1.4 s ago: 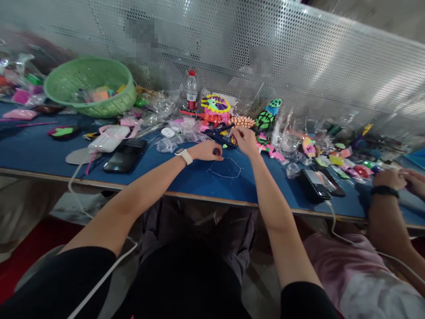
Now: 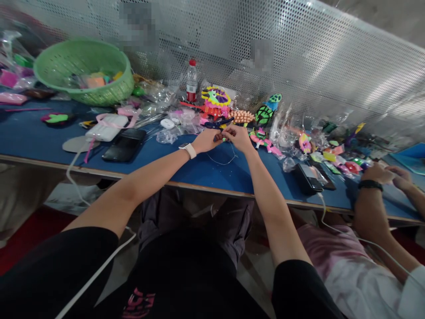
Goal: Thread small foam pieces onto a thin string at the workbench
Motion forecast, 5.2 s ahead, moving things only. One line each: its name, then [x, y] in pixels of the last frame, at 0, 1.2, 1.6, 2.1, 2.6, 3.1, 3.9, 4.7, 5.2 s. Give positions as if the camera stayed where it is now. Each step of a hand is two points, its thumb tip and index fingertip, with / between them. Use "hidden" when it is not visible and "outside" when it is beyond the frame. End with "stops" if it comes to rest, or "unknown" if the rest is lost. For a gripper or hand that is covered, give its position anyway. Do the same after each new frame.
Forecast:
left hand: [221, 141]/[220, 141] [222, 137]/[221, 141] [221, 134]/[219, 137] stops
right hand: [221, 133]/[221, 135] [222, 121]/[225, 133] [218, 130]/[222, 132] stops

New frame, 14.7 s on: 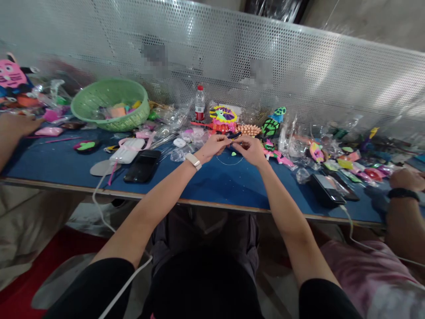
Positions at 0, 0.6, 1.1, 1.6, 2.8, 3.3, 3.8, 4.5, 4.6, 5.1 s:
left hand: [235, 139]/[225, 146] [229, 137]/[232, 136] [229, 140]/[233, 140] [230, 138]/[232, 138] [234, 142]/[234, 137] [234, 132]/[226, 141] [236, 131]/[226, 141] [231, 137]/[237, 135] stops
right hand: [231, 143]/[232, 145] [231, 136]/[232, 142] [229, 142]/[231, 145] [230, 142]/[231, 145] [237, 134]/[237, 141] [234, 137]/[233, 140] [233, 137]/[232, 142] [234, 135]/[237, 144] [233, 136]/[236, 144] [231, 140]/[235, 145]

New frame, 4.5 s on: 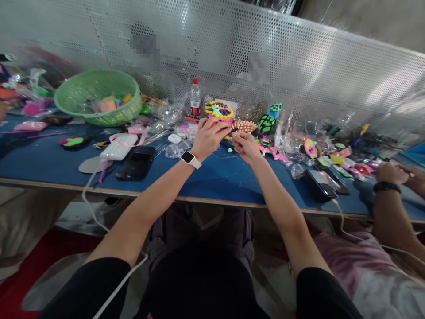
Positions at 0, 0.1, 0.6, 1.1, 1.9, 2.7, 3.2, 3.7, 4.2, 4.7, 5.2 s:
left hand: [227, 133]/[233, 132] [228, 134]/[233, 133] [231, 135]/[231, 132] [234, 141]/[227, 137] [229, 135]/[233, 134] [228, 132]/[234, 125] [229, 129]/[231, 128] [224, 129]/[229, 126] [226, 131]/[229, 131] [233, 135]/[233, 138] [234, 135]/[232, 140]
right hand: [230, 131]/[234, 140] [229, 132]/[232, 140] [227, 136]/[231, 142] [228, 135]/[231, 139] [239, 127]/[238, 133] [232, 129]/[231, 135] [232, 130]/[231, 135] [241, 121]/[238, 132] [236, 124]/[229, 133] [236, 127]/[233, 134] [234, 131]/[234, 135]

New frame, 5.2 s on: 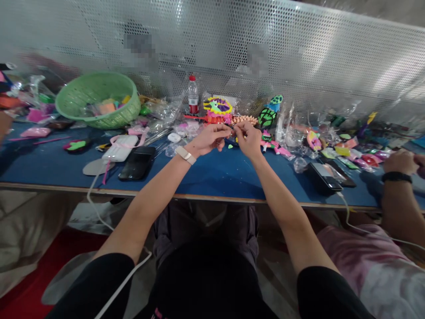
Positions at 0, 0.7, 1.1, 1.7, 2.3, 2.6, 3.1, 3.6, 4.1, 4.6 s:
thin white string loop: [230, 142] [225, 142] [221, 147] [224, 143] [224, 144] [226, 140] [223, 148] [224, 144] stops
left hand: [232, 130]/[231, 136] [227, 129]/[226, 132] [230, 134]/[226, 138] [224, 128]/[230, 124] [229, 129]/[229, 131] [226, 130]/[226, 125] [229, 133]/[226, 134] [230, 128]/[223, 133] [228, 126]/[225, 128] [227, 127]/[223, 133]
right hand: [232, 126]/[233, 131] [228, 132]/[230, 137] [231, 138]/[230, 142] [232, 129]/[232, 134] [232, 130]/[231, 134] [235, 126]/[233, 131] [233, 129]/[231, 133] [227, 133]/[229, 137] [230, 125]/[230, 132] [227, 129]/[225, 136]

